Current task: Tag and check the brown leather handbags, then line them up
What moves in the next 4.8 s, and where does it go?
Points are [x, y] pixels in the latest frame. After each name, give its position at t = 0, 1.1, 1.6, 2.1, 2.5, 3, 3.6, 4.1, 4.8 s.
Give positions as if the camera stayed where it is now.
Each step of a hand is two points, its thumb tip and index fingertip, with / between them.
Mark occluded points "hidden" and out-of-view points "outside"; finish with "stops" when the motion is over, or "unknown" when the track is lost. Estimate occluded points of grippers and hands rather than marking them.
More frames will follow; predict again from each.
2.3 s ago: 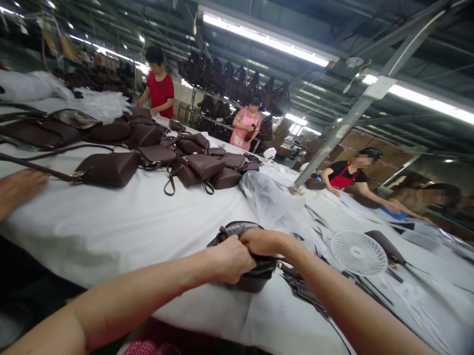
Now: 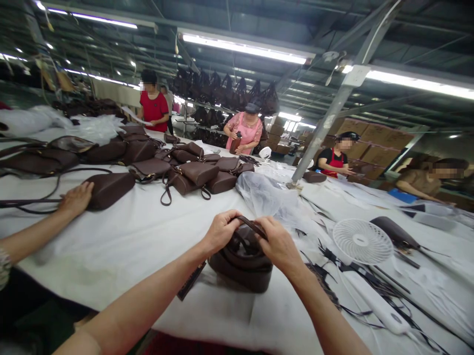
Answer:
brown leather handbag with black hang tag: [240, 256] [239, 260] [238, 255] [243, 253] [244, 250] [247, 262] [257, 265] [258, 271] [265, 289]
left hand: [241, 222]/[246, 225] [282, 262]/[280, 262] [283, 262]/[280, 260] [280, 258]/[278, 257] [271, 244]/[270, 249] [254, 236]/[252, 241] [257, 244]/[258, 240] [248, 267]/[257, 240] [262, 296]/[266, 291]
right hand: [259, 234]/[253, 226] [282, 260]/[280, 252] [279, 270]/[281, 254] [275, 266]/[278, 256] [267, 256]/[269, 251] [264, 261]/[269, 260] [283, 267]/[287, 264] [278, 257]/[270, 251] [278, 277]/[268, 268]

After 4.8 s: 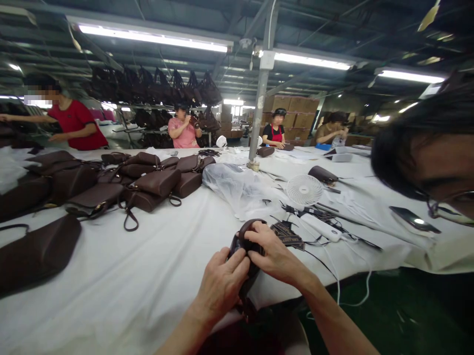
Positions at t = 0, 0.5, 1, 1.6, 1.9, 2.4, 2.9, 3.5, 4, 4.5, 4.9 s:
brown leather handbag with black hang tag: [245, 264] [238, 263] [240, 260] [242, 257] [243, 258] [251, 252] [250, 254] [246, 235] [243, 250] [243, 252] [240, 255]
left hand: [245, 271]/[247, 265] [249, 266]/[249, 266] [247, 263]/[248, 260] [242, 263]/[246, 259] [246, 263]/[249, 262] [242, 258]/[253, 250] [248, 262]/[260, 252] [217, 230]/[230, 230] [255, 240]/[257, 240] [245, 238]/[249, 243] [230, 230]/[233, 233]
right hand: [252, 250]/[243, 247] [248, 233]/[247, 239] [249, 233]/[250, 237] [244, 223]/[247, 227] [235, 235]/[239, 238] [265, 229]/[258, 227] [257, 220]/[256, 227] [258, 219]/[260, 219] [257, 243]/[252, 245] [251, 248]/[260, 239] [245, 246]/[251, 250]

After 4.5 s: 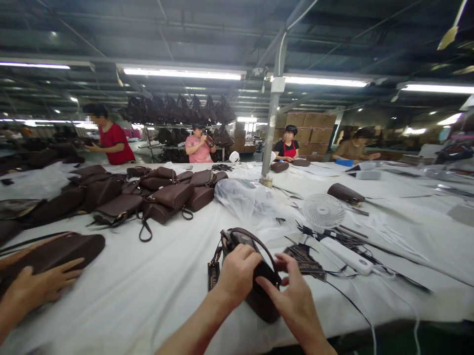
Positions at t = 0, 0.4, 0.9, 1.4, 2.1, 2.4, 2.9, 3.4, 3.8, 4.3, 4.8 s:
brown leather handbag with black hang tag: [253, 275] [250, 278] [263, 283] [252, 282] [246, 286] [247, 287] [251, 288] [247, 288] [235, 285] [256, 286] [257, 286]
left hand: [256, 260]/[260, 266] [240, 249]/[243, 253] [224, 245]/[224, 250] [230, 259]/[228, 267] [224, 279]/[228, 271] [225, 279]/[232, 279] [237, 284]/[246, 267] [233, 283]/[247, 265] [228, 281]/[234, 265] [253, 300]/[251, 271] [255, 285]/[244, 264]
right hand: [262, 272]/[272, 262] [256, 268]/[263, 274] [282, 279]/[290, 281] [246, 267]/[240, 249] [244, 270]/[240, 268] [245, 270]/[240, 269] [246, 275]/[240, 275] [248, 268]/[245, 267] [236, 266]/[233, 267] [257, 276]/[254, 279] [252, 269]/[250, 273]

